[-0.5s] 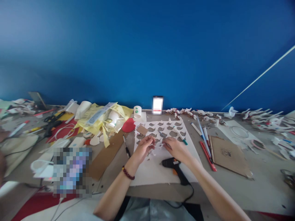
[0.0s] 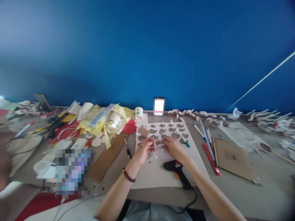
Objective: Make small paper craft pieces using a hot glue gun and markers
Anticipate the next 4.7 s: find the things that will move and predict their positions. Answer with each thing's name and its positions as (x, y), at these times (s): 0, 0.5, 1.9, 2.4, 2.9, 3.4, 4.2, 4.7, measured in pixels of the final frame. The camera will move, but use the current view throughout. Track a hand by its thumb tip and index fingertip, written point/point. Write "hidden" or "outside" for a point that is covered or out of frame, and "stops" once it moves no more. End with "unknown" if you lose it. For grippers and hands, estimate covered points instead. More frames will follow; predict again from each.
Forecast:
small white paper bird with red marking: hidden hidden hidden (164, 141) (165, 136) (168, 137) (168, 136) (163, 138)
left hand: (153, 142)/(153, 142) (151, 140)/(151, 138) (152, 140)/(152, 138) (152, 140)/(152, 138) (154, 141)/(153, 139) (155, 142)/(154, 140) (156, 143)/(155, 140) (158, 146)/(157, 143)
right hand: (165, 146)/(159, 143) (163, 148)/(160, 144) (166, 141)/(162, 139) (165, 144)/(162, 140) (165, 141)/(163, 137) (166, 141)/(166, 137) (168, 138)/(170, 138) (164, 141)/(166, 141)

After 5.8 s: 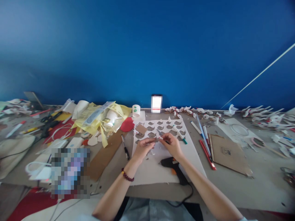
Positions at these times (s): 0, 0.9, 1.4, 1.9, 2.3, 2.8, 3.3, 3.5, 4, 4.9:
left hand: (155, 143)/(156, 139) (155, 146)/(159, 141) (156, 146)/(160, 145) (155, 146)/(159, 147) (156, 146)/(160, 146) (156, 146)/(159, 148) (156, 146)/(158, 150) stops

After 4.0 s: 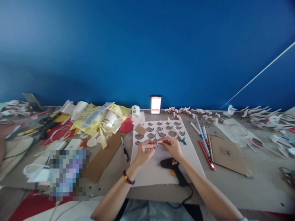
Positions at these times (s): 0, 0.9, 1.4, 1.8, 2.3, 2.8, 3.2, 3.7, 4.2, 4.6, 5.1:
left hand: (155, 147)/(157, 151) (155, 147)/(157, 152) (155, 147)/(157, 152) (156, 147)/(156, 152) (156, 147)/(157, 153) (156, 147)/(157, 153) (156, 148)/(158, 152) (156, 148)/(158, 152) (154, 146)/(158, 141) (155, 145)/(157, 142) (154, 146)/(155, 143)

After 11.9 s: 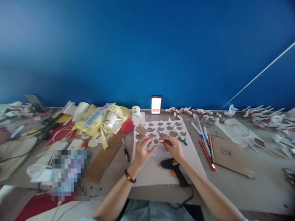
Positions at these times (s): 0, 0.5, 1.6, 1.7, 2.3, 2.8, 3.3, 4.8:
black-handled scissors: hidden hidden (170, 144) (169, 142) (166, 140) (163, 143) stops
small brown cardboard piece: (141, 130) (141, 130) (143, 125) (144, 124) (146, 128) (150, 129) stops
small white paper bird with red marking: (159, 139) (157, 141) (155, 149) stops
left hand: (155, 146)/(155, 139) (141, 134)/(141, 138) (143, 124)/(142, 124) (145, 126)/(144, 124) (147, 128)/(146, 126) (151, 130)/(149, 129) stops
right hand: (162, 142)/(160, 140) (160, 143)/(158, 140) (171, 145)/(173, 146) (170, 143)/(173, 145) (162, 140)/(163, 140) (159, 145)/(163, 145) stops

